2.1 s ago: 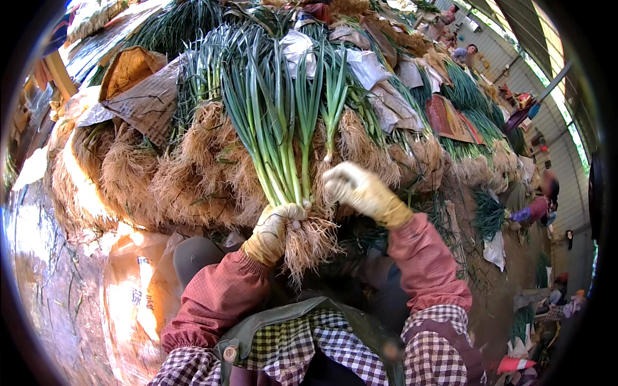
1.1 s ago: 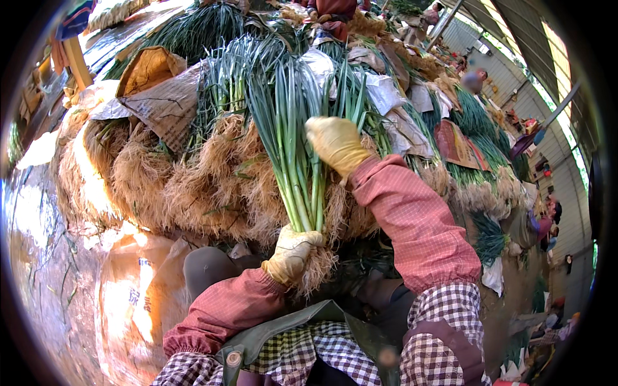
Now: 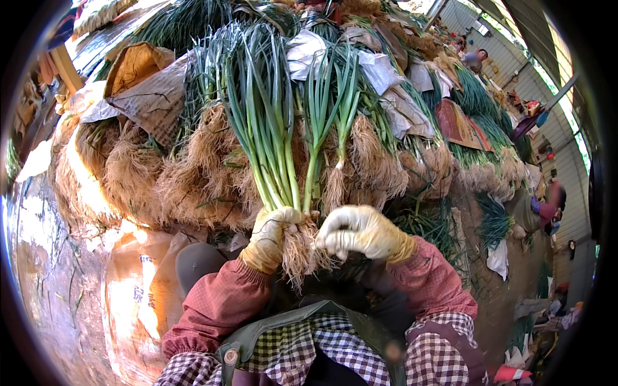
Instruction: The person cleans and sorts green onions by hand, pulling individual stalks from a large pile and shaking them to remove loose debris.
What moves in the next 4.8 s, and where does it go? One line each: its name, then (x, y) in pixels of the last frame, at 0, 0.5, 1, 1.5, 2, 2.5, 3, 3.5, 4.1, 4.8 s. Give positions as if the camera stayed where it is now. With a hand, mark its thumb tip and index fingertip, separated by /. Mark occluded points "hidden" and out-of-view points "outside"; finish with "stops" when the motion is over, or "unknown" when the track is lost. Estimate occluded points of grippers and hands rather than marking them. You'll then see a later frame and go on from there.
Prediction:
thick bunch of green onions: (274, 164) (275, 172) (202, 154) (267, 154) (274, 158) (279, 157) (285, 161) (280, 158) (281, 151) (275, 148)
left hand: (298, 216)/(304, 210) (289, 229)/(308, 203) (221, 212)/(237, 181) (301, 218)/(303, 200) (304, 215)/(310, 200) (299, 220)/(301, 214) (304, 230)/(320, 206) (304, 215)/(311, 200) (295, 208)/(303, 189) (305, 211)/(314, 197)
right hand: (325, 224)/(323, 223) (414, 70)/(416, 69) (458, 206)/(455, 206) (303, 168)/(305, 170) (394, 172)/(388, 167) (306, 201)/(313, 204) (376, 132)/(378, 131) (319, 175)/(319, 179) (343, 129)/(347, 128) (326, 160)/(324, 165)

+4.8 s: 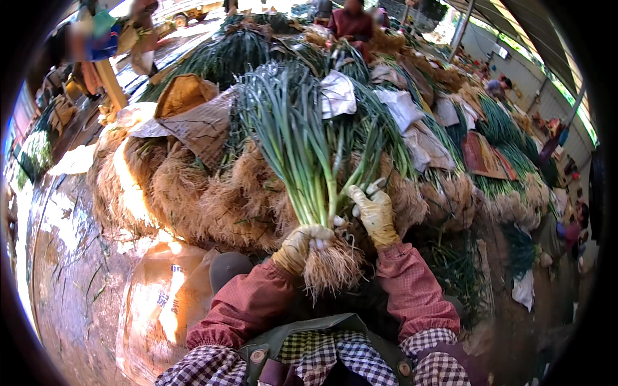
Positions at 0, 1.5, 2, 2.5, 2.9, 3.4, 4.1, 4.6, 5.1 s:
thick bunch of green onions: (307, 179) (311, 191) (307, 193) (317, 193) (313, 191) (311, 186) (429, 198) (464, 206) (428, 199)
left hand: (330, 235)/(340, 224) (332, 242)/(342, 229) (333, 247)/(342, 233) (331, 242)/(333, 239) (329, 237)/(338, 225) (324, 232)/(326, 228) (402, 248)/(397, 255) (341, 195)/(343, 213) (404, 231)/(408, 189)
right hand: (351, 191)/(349, 195) (361, 210)/(352, 213) (336, 239)/(325, 242) (345, 230)/(343, 232) (379, 228)/(370, 229) (376, 220)/(376, 217) (468, 190)/(436, 162) (478, 195)/(472, 189) (418, 186)/(411, 184)

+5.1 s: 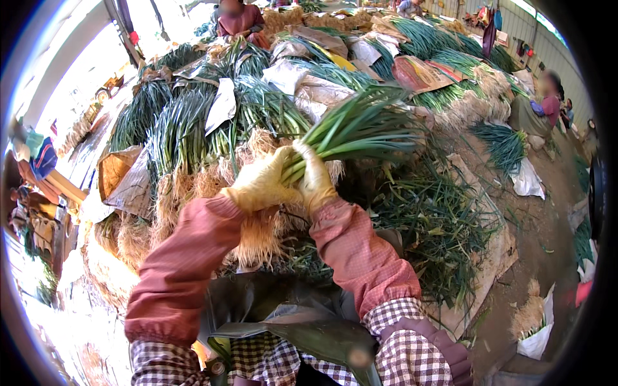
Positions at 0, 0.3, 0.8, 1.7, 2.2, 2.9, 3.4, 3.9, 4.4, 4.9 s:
thick bunch of green onions: (317, 150) (285, 157) (259, 190) (197, 195) (113, 214) (219, 370) (203, 361) (200, 360) (174, 356) (174, 356)
left hand: (297, 196)/(288, 153) (276, 205)/(278, 182) (215, 228)/(221, 189) (152, 232)/(151, 202) (72, 270)/(61, 254) (252, 366)/(253, 369) (241, 358)/(243, 361) (239, 360)/(242, 365) (175, 324)/(181, 327) (147, 245)/(148, 241)
right hand: (300, 143)/(295, 145) (283, 168)/(281, 160) (344, 125)/(330, 122) (279, 144)/(286, 138) (309, 158)/(312, 155) (337, 168)/(343, 172) (352, 185)/(358, 191) (298, 251)/(295, 245) (306, 243)/(305, 238) (316, 232)/(317, 233)

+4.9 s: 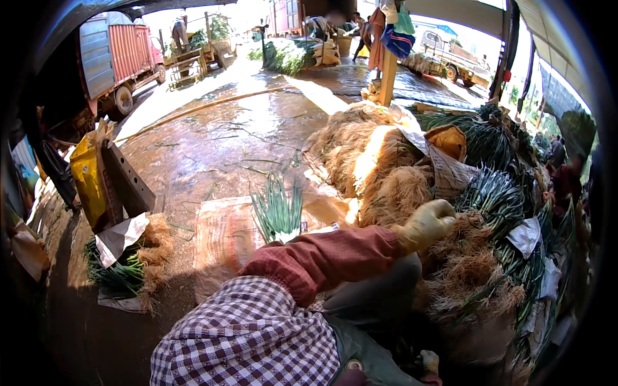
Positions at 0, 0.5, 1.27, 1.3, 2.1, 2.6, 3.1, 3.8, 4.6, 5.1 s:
small bunch of green onions: hidden (491, 288) (507, 287) (506, 288) (501, 280) (500, 280) (503, 281) (487, 292) (496, 277) (499, 286)
left hand: (451, 226)/(450, 224) (471, 335)/(474, 335) (486, 294)/(486, 300) (486, 293)/(486, 299) (477, 301)/(474, 301) (470, 288)/(470, 298) (476, 288)/(472, 295) (462, 317)/(455, 320) (475, 299)/(471, 307) (467, 320)/(470, 315)
right hand: (425, 351)/(423, 352) (497, 368)/(496, 365) (475, 311)/(480, 315) (474, 310)/(478, 313) (516, 315)/(517, 318) (480, 292)/(482, 292) (487, 311)/(483, 310) (447, 318)/(445, 321) (511, 310)/(507, 316) (477, 304)/(485, 299)

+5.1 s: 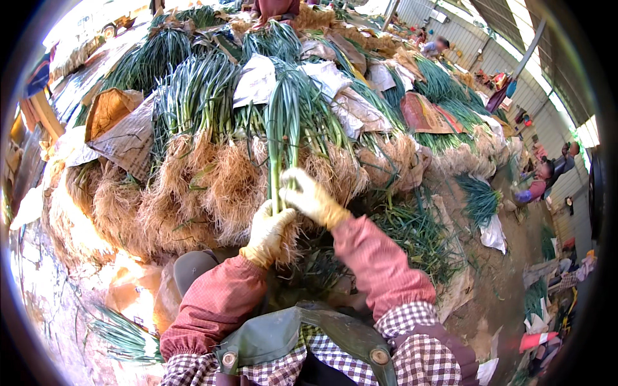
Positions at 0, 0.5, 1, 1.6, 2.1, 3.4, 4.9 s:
small bunch of green onions: (280, 159) (292, 163) (294, 169) (294, 164) (284, 172) (284, 162) (244, 156)
left hand: (295, 213)/(291, 206) (292, 215)/(289, 205) (297, 227)/(291, 218) (295, 227)/(294, 215) (291, 233)/(286, 223) (282, 221)/(283, 214) (288, 201)/(287, 197)
right hand: (283, 190)/(284, 175) (295, 198)/(301, 192) (373, 87)/(369, 89) (292, 199)/(299, 192) (316, 121)/(312, 117) (283, 197)/(287, 200) (368, 152)/(365, 152)

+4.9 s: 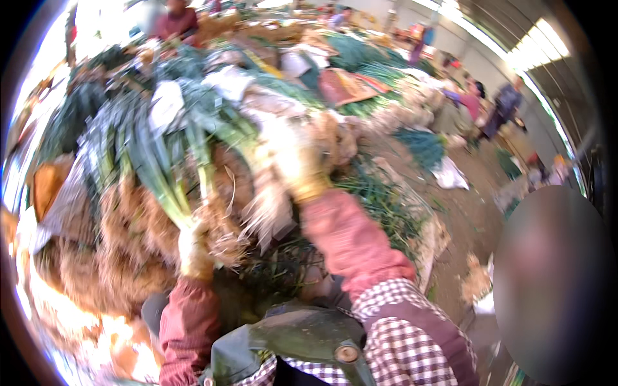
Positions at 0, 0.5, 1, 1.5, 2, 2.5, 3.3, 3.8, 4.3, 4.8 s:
small bunch of green onions: (166, 188) (175, 201) (190, 198) (192, 200) (197, 191) (193, 199) (205, 201) (210, 200) (208, 200) (203, 203)
left hand: (220, 217)/(219, 213) (213, 229)/(208, 226) (226, 231)/(224, 222) (235, 226)/(231, 221) (237, 230)/(230, 218) (231, 231)/(228, 220) (244, 240)/(241, 231) (246, 241)/(248, 236) (246, 240)/(244, 235) (242, 246)/(241, 237)
right hand: (280, 142)/(277, 142) (214, 204)/(215, 203) (227, 193)/(217, 199) (255, 221)/(253, 226) (222, 213)/(231, 209) (406, 132)/(399, 146) (228, 208)/(232, 212) (272, 213)/(274, 212) (242, 225)/(250, 230) (256, 221)/(250, 230)

